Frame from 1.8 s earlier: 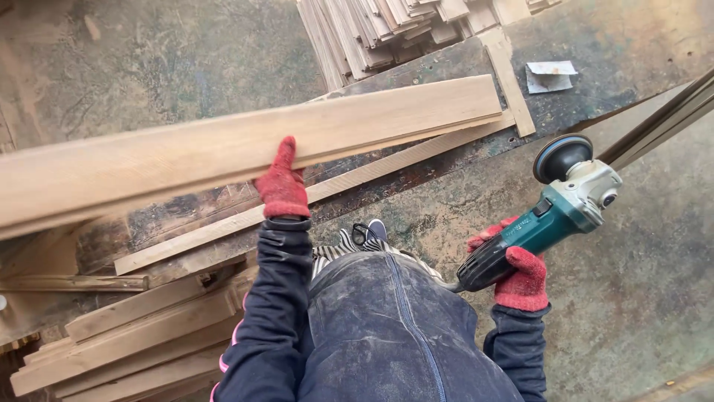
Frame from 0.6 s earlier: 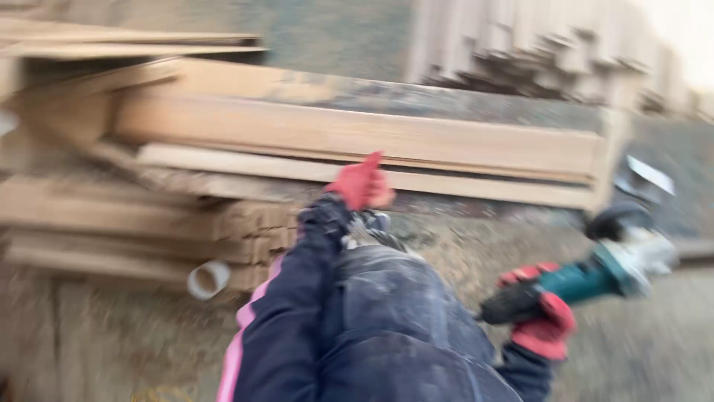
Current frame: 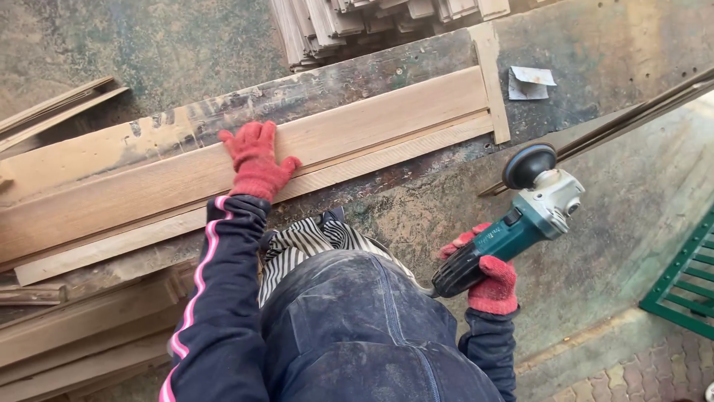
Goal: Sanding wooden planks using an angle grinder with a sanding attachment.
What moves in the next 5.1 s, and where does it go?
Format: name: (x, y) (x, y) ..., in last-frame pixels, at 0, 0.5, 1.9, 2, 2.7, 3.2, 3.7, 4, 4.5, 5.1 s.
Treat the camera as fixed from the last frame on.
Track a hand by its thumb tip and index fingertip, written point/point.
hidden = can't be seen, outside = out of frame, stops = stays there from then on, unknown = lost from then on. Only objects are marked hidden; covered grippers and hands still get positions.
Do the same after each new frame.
teal angle grinder: (513, 231) (416, 206) (144, 244) (131, 247) (13, 294) (38, 287) (128, 240) (116, 247) (24, 289) (50, 279)
long wide wooden plank: (240, 165) (265, 155) stops
left hand: (294, 162)/(274, 129) (330, 213)/(335, 178) (174, 245)/(184, 231) (160, 247)/(173, 233) (50, 282)/(63, 271) (68, 272)/(77, 261) (139, 235)/(151, 218) (134, 241)/(143, 225) (55, 271)/(71, 261) (78, 260)/(92, 249)
right hand: (483, 264)/(478, 231) (403, 251)/(394, 217) (136, 301)/(136, 274) (126, 305)/(124, 281) (2, 354)/(17, 327) (22, 347)/(40, 320) (126, 288)/(136, 264) (109, 296)/(120, 274) (6, 354)/(21, 323) (32, 342)/(48, 313)

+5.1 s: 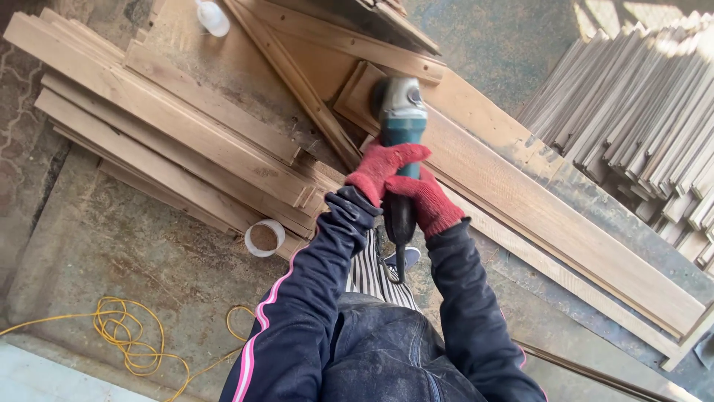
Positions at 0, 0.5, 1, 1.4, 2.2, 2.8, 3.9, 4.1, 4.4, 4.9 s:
teal angle grinder: (402, 142) (482, 199) (376, 133) (416, 167) (496, 221) (447, 182) (369, 137) (418, 159) (425, 161) (383, 137)
left hand: (423, 150)/(408, 138) (501, 214)/(486, 193) (400, 139)/(383, 129) (439, 176)/(424, 160) (515, 233)/(497, 209) (463, 188)/(448, 173) (398, 142)/(378, 133) (438, 168)/(422, 156) (444, 170)/(428, 157) (405, 141)/(392, 133)
right hand: (378, 187)/(384, 167) (458, 229)/(465, 217) (353, 183)/(359, 164) (395, 207)/(399, 191) (477, 246)/(477, 238) (427, 219)/(431, 206) (350, 187)/(356, 168) (395, 200)/(398, 182) (402, 199)/(405, 184) (360, 178)/(364, 163)

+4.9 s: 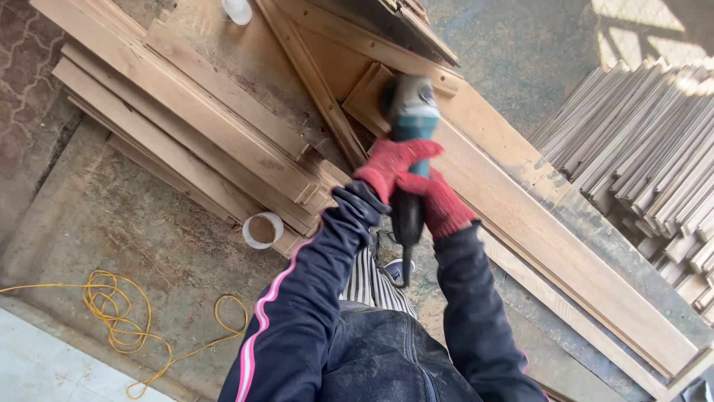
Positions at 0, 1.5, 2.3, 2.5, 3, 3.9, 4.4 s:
teal angle grinder: (412, 141) (452, 169) (460, 177) (517, 229) (475, 194) (489, 196) (528, 242)
left hand: (432, 147)/(419, 138) (476, 182)/(456, 165) (475, 193)/(454, 177) (533, 246)/(518, 224) (488, 208)/(472, 190) (497, 205)/(478, 190) (544, 259)/(526, 238)
right hand: (385, 177)/(389, 163) (427, 203)/(430, 188) (439, 215)/(443, 201) (493, 253)/(495, 241) (447, 223)/(450, 211) (474, 232)/(474, 222) (505, 261)/(504, 253)

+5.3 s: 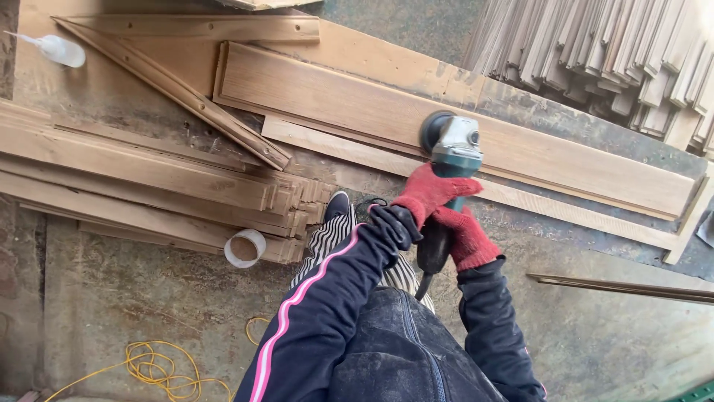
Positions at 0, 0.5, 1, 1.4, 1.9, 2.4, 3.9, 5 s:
teal angle grinder: (450, 176) (351, 157) (363, 154) (296, 130) (307, 133) (283, 109) (248, 91) (258, 102)
left hand: (474, 187)/(456, 170) (375, 160)/(357, 152) (389, 156)/(374, 146) (322, 129)/(308, 125) (337, 134)/(323, 129) (313, 114)/(301, 116) (279, 93)/(265, 95) (285, 106)/(276, 104)
right hand: (430, 211)/(433, 201) (334, 208)/(341, 193) (339, 195)/(349, 186) (278, 180)/(291, 168) (280, 179)/(294, 165) (253, 158)/(271, 147) (216, 139)/(237, 129) (242, 147)/(256, 139)

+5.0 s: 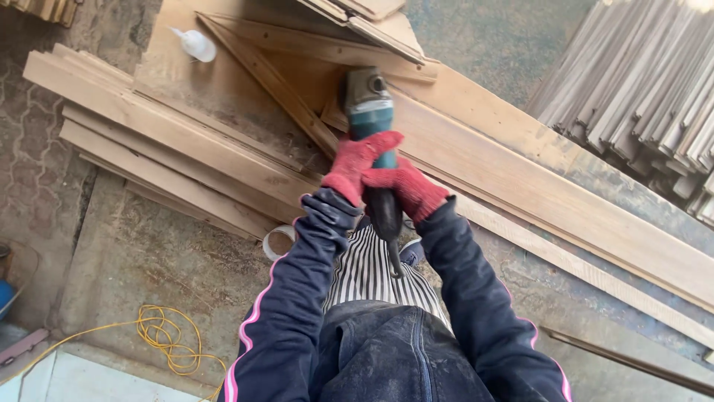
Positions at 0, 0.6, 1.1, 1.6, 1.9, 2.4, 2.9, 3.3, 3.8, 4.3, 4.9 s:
teal angle grinder: (371, 132) (487, 194) (386, 147) (458, 193) (393, 146) (491, 187) (535, 213) (415, 154) (385, 161) (401, 158) (373, 143)
left hand: (396, 140)/(378, 132) (513, 203)/(491, 187) (415, 150)/(396, 146) (485, 197)/(465, 182) (424, 147)/(406, 142) (518, 196)/(489, 180) (566, 227)/(540, 206) (438, 160)/(416, 150) (409, 160)/(394, 151) (422, 160)/(407, 149) (397, 141)/(382, 135)
right hand: (355, 176)/(361, 166) (469, 228)/(468, 217) (388, 192)/(377, 178) (448, 231)/(447, 214) (381, 191)/(373, 187) (476, 226)/(472, 211) (514, 245)/(514, 232) (399, 198)/(401, 183) (367, 210)/(375, 196) (399, 191)/(391, 186) (365, 180)/(369, 174)

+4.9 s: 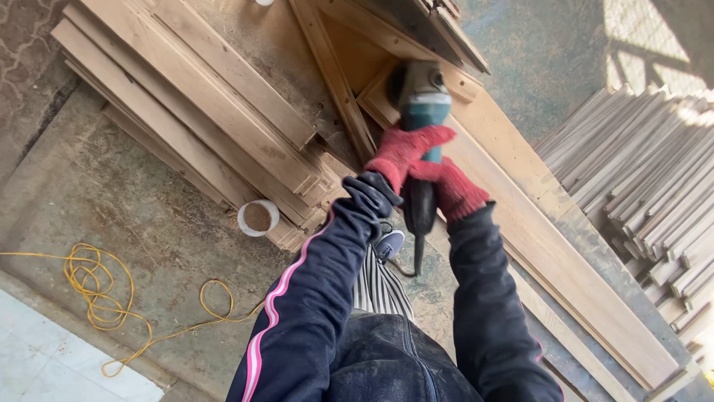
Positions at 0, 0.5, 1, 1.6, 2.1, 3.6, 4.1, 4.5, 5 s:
teal angle grinder: (422, 126) (492, 231) (414, 120) (421, 136) (458, 179) (409, 115) (418, 138) (445, 199) (406, 134)
left hand: (445, 133)/(425, 126) (515, 248)/(492, 227) (439, 129)/(420, 118) (443, 146)/(426, 135) (485, 193)/(464, 176) (434, 126)/(414, 116) (445, 148)/(425, 133) (471, 209)/(454, 190) (424, 142)/(407, 131)
right hand: (408, 156)/(407, 154) (471, 260)/(475, 244) (396, 164)/(398, 152) (401, 164)/(403, 163) (437, 214)/(436, 199) (388, 153)/(388, 146) (397, 180)/(403, 169) (423, 235)/(425, 221) (386, 172)/(389, 163)

